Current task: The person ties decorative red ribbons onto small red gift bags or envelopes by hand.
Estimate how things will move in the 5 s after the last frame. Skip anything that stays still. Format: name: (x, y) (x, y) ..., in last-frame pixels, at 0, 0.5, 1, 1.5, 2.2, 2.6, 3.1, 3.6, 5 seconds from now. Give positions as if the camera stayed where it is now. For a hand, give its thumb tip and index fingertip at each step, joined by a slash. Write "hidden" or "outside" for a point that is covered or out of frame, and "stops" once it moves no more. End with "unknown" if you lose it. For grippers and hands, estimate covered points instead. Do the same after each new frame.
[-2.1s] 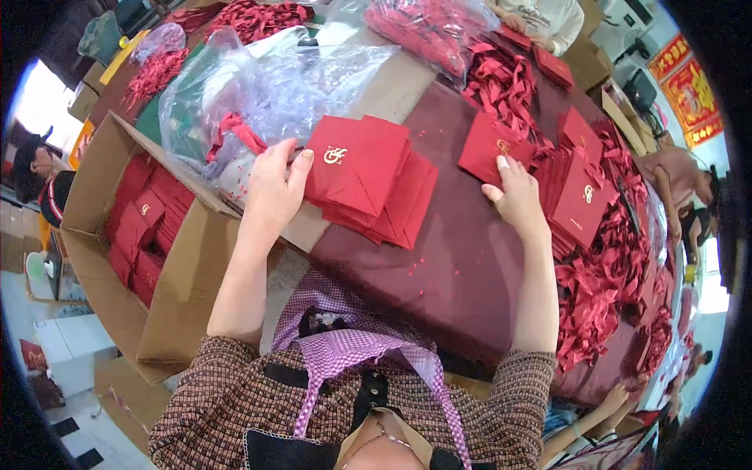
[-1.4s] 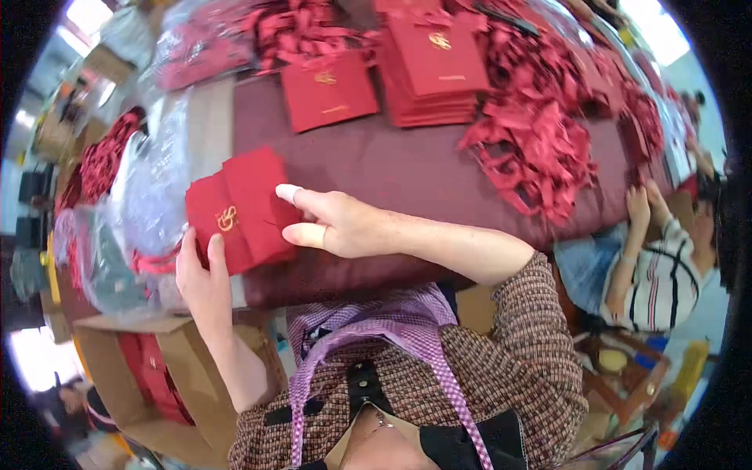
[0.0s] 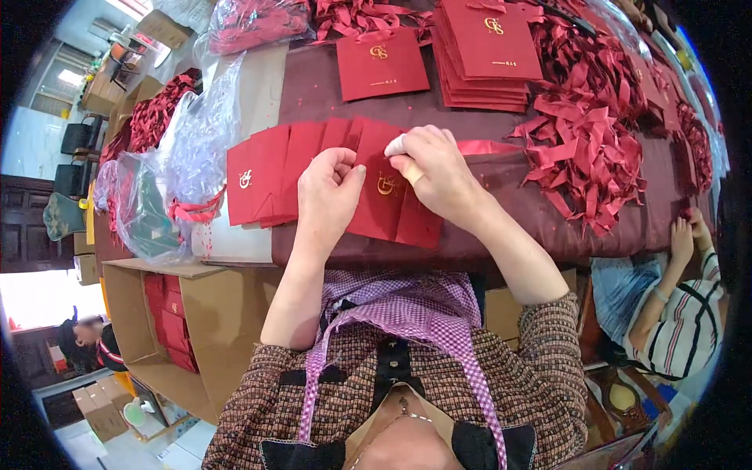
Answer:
red gift bag with gold logo: (394, 188) (396, 192) (403, 195) (414, 202) (421, 206) (424, 218) (423, 220) (419, 207) (398, 164)
red satin ribbon: (479, 147) (478, 148) (483, 147) (493, 151) (497, 155) (502, 157) (401, 172) (393, 154) (406, 117)
left hand: (359, 167)/(353, 159) (362, 170)/(358, 160) (373, 172)/(373, 162) (376, 175)/(381, 160) (380, 175)/(387, 163) (389, 185)/(396, 173) (370, 166)/(374, 162) (359, 177)/(353, 167) (353, 177)/(357, 161)
right hand: (399, 161)/(396, 155) (392, 162)/(399, 155) (398, 162)/(403, 159) (404, 172)/(411, 167) (414, 179)/(420, 171) (421, 188)/(426, 178) (439, 177)/(439, 170) (439, 153)/(442, 145) (462, 171)/(458, 159)

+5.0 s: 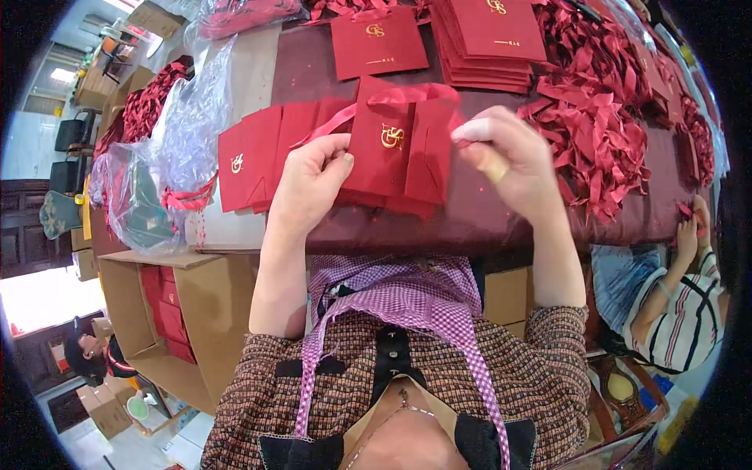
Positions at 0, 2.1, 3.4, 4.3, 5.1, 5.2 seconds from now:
red gift bag with gold logo: (397, 143) (432, 175) (426, 217) (432, 226) stops
red satin ribbon: (405, 94) (388, 135) (405, 165) (409, 168) (419, 195) (419, 198)
left hand: (350, 158)/(355, 141) (382, 190)/(391, 182) (392, 207)/(406, 198) (403, 204)/(411, 197) (348, 156)/(365, 123) (343, 158)/(362, 126)
right hand: (465, 152)/(461, 139) (430, 179)/(431, 150) (417, 192)/(427, 183) (421, 221)/(432, 193) (444, 218)/(447, 203) (444, 217)/(446, 202)

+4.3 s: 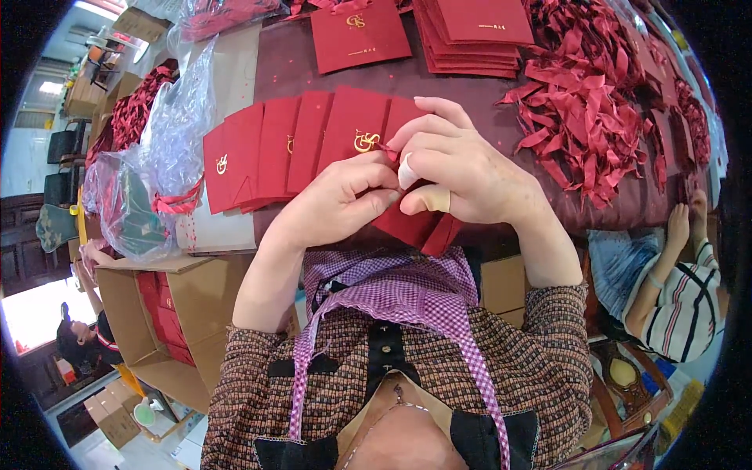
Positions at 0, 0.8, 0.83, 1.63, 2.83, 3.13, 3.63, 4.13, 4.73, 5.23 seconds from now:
red gift bag with gold logo: (419, 217) (423, 217) (423, 217) (409, 194) (410, 182) (423, 180) (403, 176) (406, 175) (411, 168) (404, 175)
red satin ribbon: (392, 159) (403, 186) (403, 190) (319, 130) (345, 110) (353, 111) (345, 104) (346, 105) stops
red satin ribbon: hidden hidden hidden hidden hidden hidden hidden (534, 133) (511, 140) (501, 137)
left hand: (389, 196)/(397, 188) (330, 150)/(344, 115) (324, 152)/(341, 118) (340, 134)/(338, 129) (367, 146)/(357, 135) (376, 148)/(364, 143) (360, 138)/(362, 131) (361, 141)/(366, 128) (372, 145)/(371, 126) (375, 151)/(371, 128)
right hand: (408, 213)/(417, 183) (431, 208)/(433, 193) (431, 208)/(432, 193) (487, 149)/(457, 91) (464, 148)/(455, 120) (473, 153)/(465, 126) (519, 155)/(513, 135) (535, 142)/(534, 134) (436, 150)/(434, 139) (409, 148)/(416, 146)

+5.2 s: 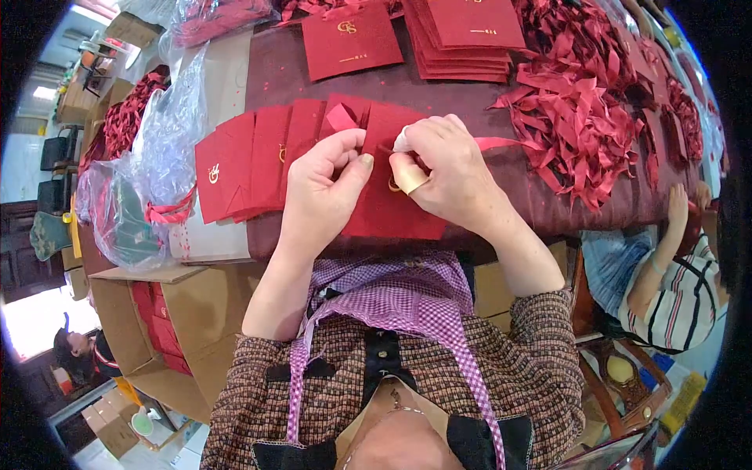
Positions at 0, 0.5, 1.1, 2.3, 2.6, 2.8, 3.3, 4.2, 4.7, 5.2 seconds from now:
red gift bag with gold logo: (397, 182) (403, 190) (415, 196) (404, 204) (416, 197) (402, 188) (400, 175) (394, 153) (403, 145) (407, 144)
red satin ribbon: (342, 117) (340, 125) (354, 137) (402, 119) (383, 119) (362, 117) (355, 107) (341, 97) (352, 97) (354, 97)
red satin ribbon: (493, 143) (497, 143) (516, 157) (378, 144) (404, 156) (407, 150) (423, 133) (397, 119) stops
left hand: (368, 159)/(364, 136) (371, 167)/(369, 144) (374, 181)/(379, 155) (312, 149)/(306, 133) (364, 189)/(360, 184) (347, 181)/(342, 181) (343, 162)/(337, 164) (336, 149)/(334, 154) (355, 179)/(360, 155) (353, 176)/(361, 153)
right hand: (402, 155)/(408, 154) (402, 157)/(408, 149) (410, 162)/(416, 157) (432, 146)/(422, 140) (429, 124)/(411, 97) (479, 131)/(466, 111) (488, 142)/(486, 133) (514, 161)/(493, 136) (393, 183)/(392, 173) (389, 180)/(393, 173)

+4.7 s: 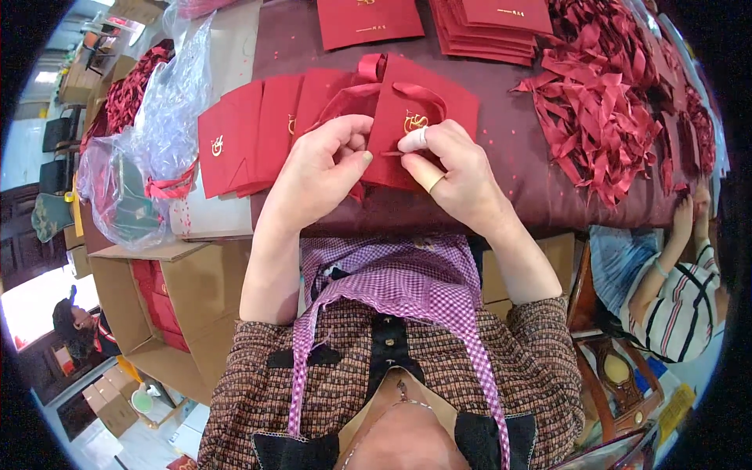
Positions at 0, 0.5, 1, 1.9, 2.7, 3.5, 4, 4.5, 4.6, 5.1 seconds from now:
red gift bag with gold logo: (423, 121) (428, 121) (429, 120) (429, 116) (423, 210) (402, 193) outside (364, 5) (364, 6) outside
red gift bag with gold logo: (323, 92) (323, 92) (323, 92) (323, 92) (323, 92) (323, 92) (323, 92) (323, 92) (323, 92) (405, 127)
red satin ribbon: (421, 96) (424, 96) (426, 95) (427, 89) (393, 177) (379, 131) (251, 14) outside stops
left hand: (370, 154)/(376, 128) (367, 151)/(377, 127) (371, 155)/(380, 132) (376, 148)/(385, 131) (368, 156)/(375, 155) (345, 132)/(363, 107) (171, 114)/(176, 86) (288, 132)/(292, 116) (311, 133)/(311, 117) (377, 125)/(349, 92)
right hand: (410, 160)/(410, 149) (406, 158)/(411, 150) (406, 152)/(417, 152) (414, 150)/(420, 145) (441, 190)/(443, 178) (434, 207)/(410, 109) outside (387, 29)/(378, 9) (387, 33)/(377, 14) (409, 60)/(397, 39)

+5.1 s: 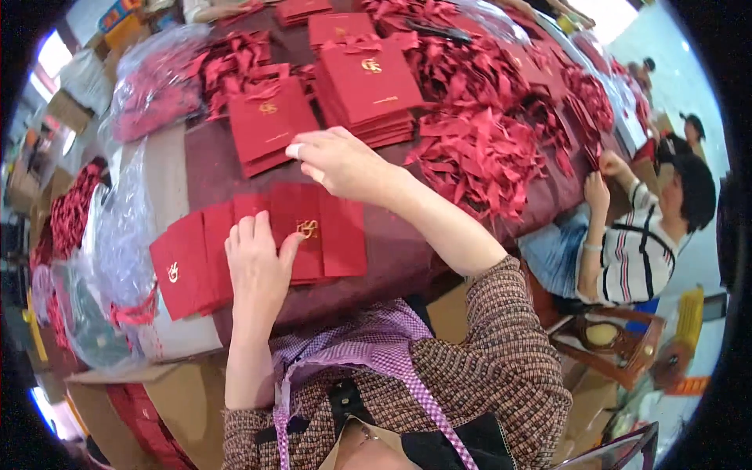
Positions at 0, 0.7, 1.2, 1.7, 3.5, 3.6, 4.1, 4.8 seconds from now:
red gift bag with gold logo: (317, 231) (316, 238) (314, 239) (311, 240) (334, 274) (334, 269) (316, 279) (327, 272)
red satin ribbon: hidden hidden (417, 164) (399, 180) (402, 177) (323, 238) (277, 232) (319, 228)
left hand: (295, 237)/(266, 214) (268, 226)/(258, 224) (269, 230)/(261, 217) (279, 239)/(273, 218) (298, 247)/(300, 235) (298, 248)/(300, 238) (223, 233)/(232, 229) (279, 268)/(273, 266)
right hand: (307, 172)/(294, 157) (401, 168)/(400, 165) (338, 191)/(337, 180) (328, 231)/(329, 224) (332, 249)/(341, 236) (330, 222)/(323, 200) (337, 227)/(333, 218) (357, 193)/(344, 178)

